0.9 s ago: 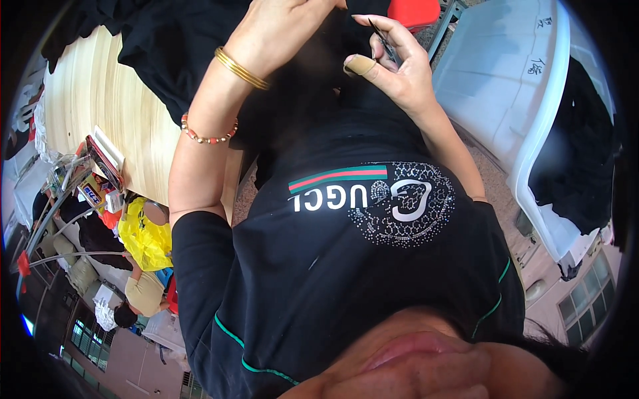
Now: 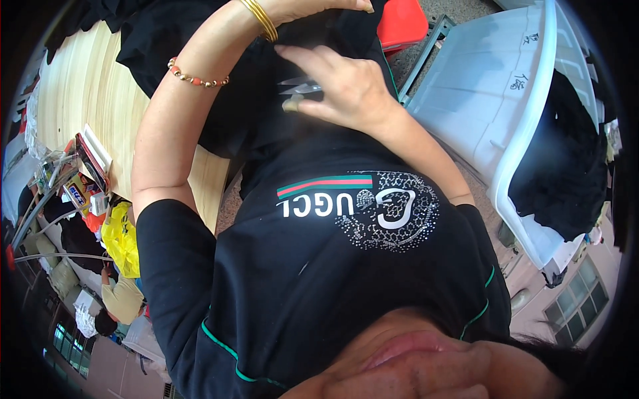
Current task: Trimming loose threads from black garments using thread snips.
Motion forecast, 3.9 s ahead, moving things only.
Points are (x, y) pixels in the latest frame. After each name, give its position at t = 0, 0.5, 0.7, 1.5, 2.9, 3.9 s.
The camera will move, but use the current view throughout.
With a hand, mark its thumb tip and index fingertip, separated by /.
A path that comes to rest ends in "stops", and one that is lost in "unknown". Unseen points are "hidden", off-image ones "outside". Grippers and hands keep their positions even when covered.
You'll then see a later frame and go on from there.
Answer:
black garment: (250, 75) (272, 69) (279, 76) (284, 81) (285, 83) (285, 71)
metal thread snips: (310, 88) (435, 50) (407, 44) (371, 40) (367, 40) (432, 19)
left hand: (364, 4)/(365, 8) (318, 34)/(333, 24) (318, 26)/(333, 24) (328, 15)/(340, 25) (306, 25)/(320, 19) (296, 22)/(308, 21)
right hand: (296, 99)/(288, 56) (413, 56)/(412, 56) (391, 37)/(386, 35) (355, 47)/(362, 8) (355, 52)/(349, 18) (399, 15)/(397, 8)

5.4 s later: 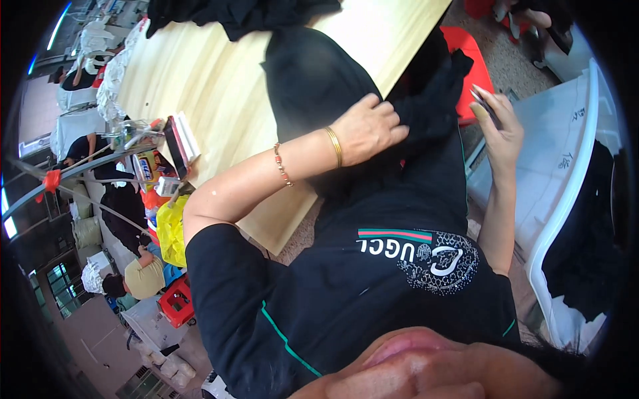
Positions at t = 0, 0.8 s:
black garment: (334, 105) (194, 58)
metal thread snips: (485, 106) (491, 121)
left hand: (379, 146)/(404, 131) (92, 39)/(86, 55)
right hand: (473, 107)/(477, 88) (479, 119)/(484, 102)

